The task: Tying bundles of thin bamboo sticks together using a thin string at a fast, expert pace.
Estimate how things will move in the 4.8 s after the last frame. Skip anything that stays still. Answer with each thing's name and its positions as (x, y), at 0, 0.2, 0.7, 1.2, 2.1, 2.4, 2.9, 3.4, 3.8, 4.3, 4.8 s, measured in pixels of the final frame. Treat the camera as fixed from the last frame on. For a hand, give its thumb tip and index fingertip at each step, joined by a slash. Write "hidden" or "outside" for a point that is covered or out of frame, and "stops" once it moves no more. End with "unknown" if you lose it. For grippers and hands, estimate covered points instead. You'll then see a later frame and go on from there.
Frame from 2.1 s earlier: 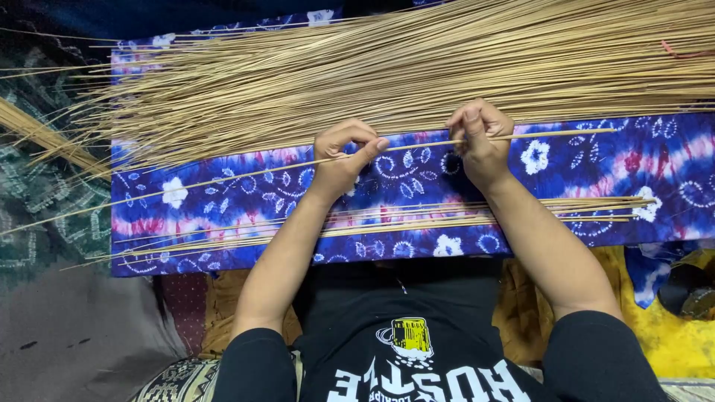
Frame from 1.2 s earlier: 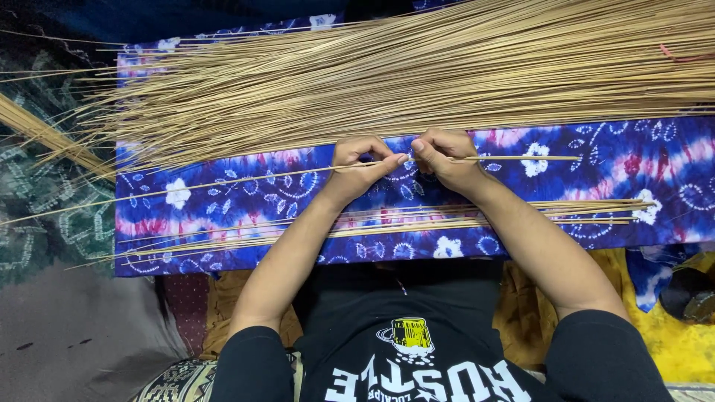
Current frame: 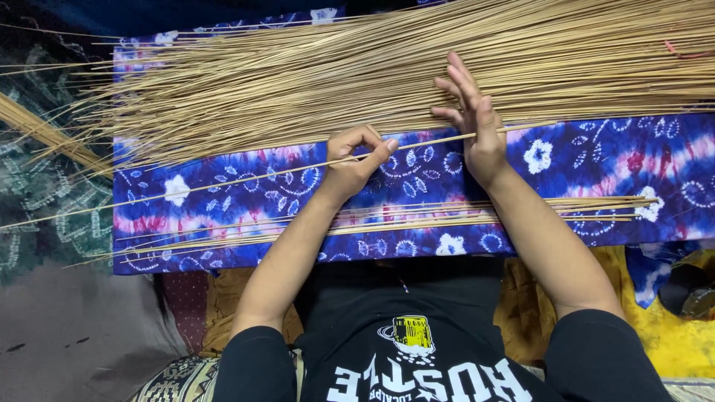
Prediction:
single thin bamboo stick: (268, 175) (263, 191) (248, 194) (243, 203) (239, 186) (237, 184) (240, 179) (241, 180) (243, 177) (248, 169) (276, 163)
left hand: (396, 143)/(385, 158) (401, 146)/(394, 147) (412, 147)/(365, 89) (408, 152)/(388, 93) (403, 149)/(374, 90) (403, 148)/(371, 86) (406, 149)/(368, 83) (399, 146)/(360, 83) (382, 137)/(357, 78) (374, 134)/(358, 80) (364, 126)/(378, 95)
right hand: (485, 99)/(448, 67) (461, 108)/(443, 71) (435, 121)/(431, 78) (433, 145)/(440, 76) (426, 131)/(444, 76) (421, 143)/(427, 82) (417, 153)/(417, 175) (417, 156)/(424, 171) (422, 150)/(430, 159) (428, 140)/(435, 150) (491, 86)/(502, 102)

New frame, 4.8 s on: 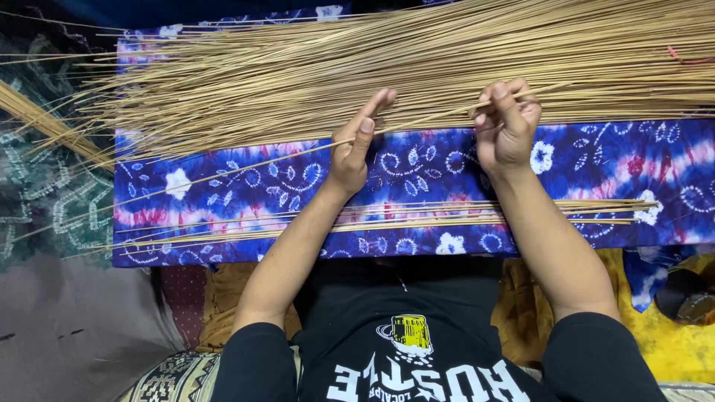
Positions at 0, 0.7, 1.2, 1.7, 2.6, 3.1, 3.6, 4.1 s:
single thin bamboo stick: (279, 157) (273, 112) (269, 106) (250, 136) (258, 145) (256, 155) (248, 157) (259, 136)
left hand: (368, 122)/(383, 92) (358, 106)/(361, 97) (351, 103)/(358, 94) (398, 132)/(397, 98) (420, 158)/(412, 108) (423, 160)/(391, 118) (407, 145)/(388, 103) (405, 134)/(362, 83)
right hand: (496, 85)/(506, 102) (540, 72)/(535, 80) (529, 74)/(524, 83) (434, 119)/(425, 101) (426, 148)/(478, 94) (429, 140)/(442, 95) (407, 143)/(413, 91) (413, 134)/(428, 82)

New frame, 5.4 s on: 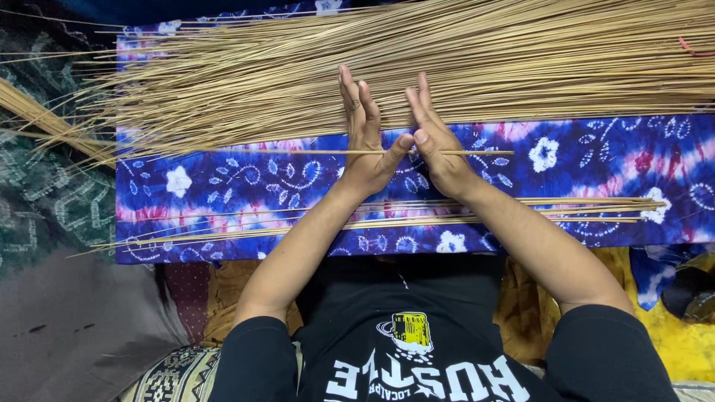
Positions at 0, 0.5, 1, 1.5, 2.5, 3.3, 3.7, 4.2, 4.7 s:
single thin bamboo stick: (251, 151) (268, 137) (272, 155) (270, 156) (299, 153) (322, 158) (321, 167) (354, 149) (359, 148)
left hand: (406, 138)/(361, 83) (391, 116)/(321, 72) (396, 119)/(332, 76) (394, 117)/(339, 76) (402, 121)/(331, 77) (409, 128)/(365, 79) (417, 137)/(386, 89) (403, 121)/(338, 70) (396, 120)/(330, 72)
right hand: (417, 131)/(408, 88) (439, 116)/(466, 58) (454, 115)/(492, 49) (446, 115)/(484, 52) (457, 127)/(510, 49) (441, 123)/(499, 55) (421, 134)/(456, 67) (462, 117)/(510, 39) (481, 102)/(546, 32)

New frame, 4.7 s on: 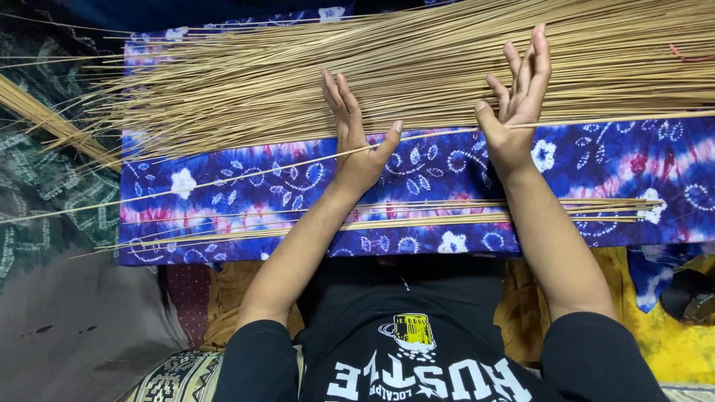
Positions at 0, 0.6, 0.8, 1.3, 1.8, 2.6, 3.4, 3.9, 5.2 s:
single thin bamboo stick: (363, 148) (365, 163) (376, 163) (389, 151) (401, 144) (428, 143) (452, 156) (477, 126) (506, 142)
left hand: (399, 121)/(336, 75) (420, 137)/(364, 88) (422, 140)/(368, 90) (418, 133)/(347, 80) (404, 128)/(336, 84) (402, 128)/(342, 77) (419, 140)/(382, 84) (392, 125)/(336, 77) (397, 126)/(354, 80)
right hand: (481, 104)/(543, 37) (429, 128)/(467, 64) (425, 132)/(449, 71) (456, 121)/(489, 54) (472, 110)/(514, 50) (462, 122)/(494, 55) (436, 130)/(461, 79) (505, 109)/(554, 39) (462, 119)/(509, 55)

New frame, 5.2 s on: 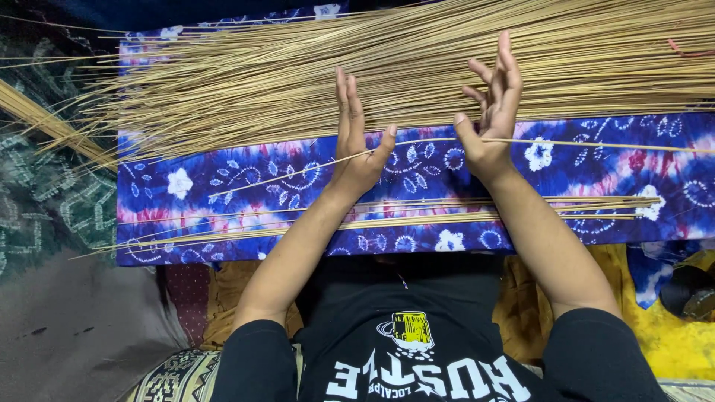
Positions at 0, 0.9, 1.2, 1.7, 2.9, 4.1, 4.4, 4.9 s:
single thin bamboo stick: (503, 140) (520, 139) (523, 148) (535, 143) (538, 149) (548, 144) (556, 139) (556, 147)
left hand: (393, 124)/(349, 77) (398, 125)/(339, 79) (410, 132)/(358, 81) (395, 124)/(346, 80) (411, 133)/(361, 82) (413, 134)/(365, 81) (404, 130)/(359, 80) (411, 136)/(379, 84)
right hand: (459, 116)/(505, 50) (461, 116)/(494, 56) (439, 126)/(460, 69) (448, 118)/(474, 62) (426, 127)/(446, 73) (424, 126)/(442, 73) (438, 119)/(460, 65) (422, 131)/(439, 75)

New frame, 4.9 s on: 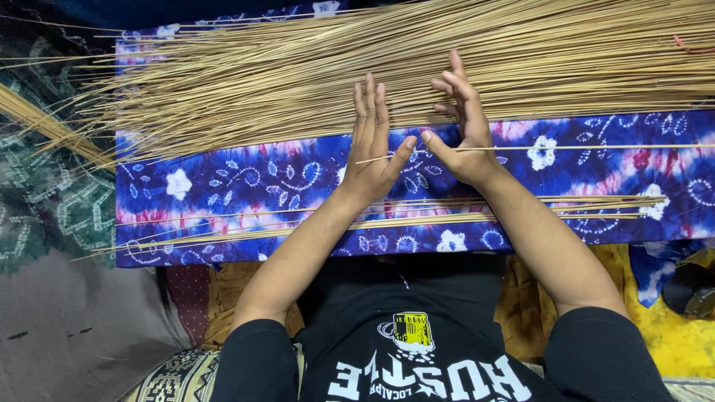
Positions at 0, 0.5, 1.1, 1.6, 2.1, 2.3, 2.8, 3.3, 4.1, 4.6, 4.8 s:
left hand: (412, 137)/(380, 84) (414, 137)/(381, 85) (402, 135)/(383, 84) (402, 137)/(403, 94) (392, 131)/(386, 83) (391, 131)/(386, 84) (412, 137)/(391, 87) (409, 134)/(383, 85) (392, 128)/(361, 84) (384, 120)/(349, 81) (382, 120)/(346, 78)
right hand: (424, 131)/(441, 74) (415, 134)/(430, 79) (427, 129)/(447, 73) (421, 136)/(435, 79) (424, 129)/(439, 75) (424, 130)/(439, 75) (417, 136)/(430, 82) (418, 134)/(432, 79) (453, 120)/(472, 65) (520, 111)/(531, 59) (517, 102)/(511, 57)

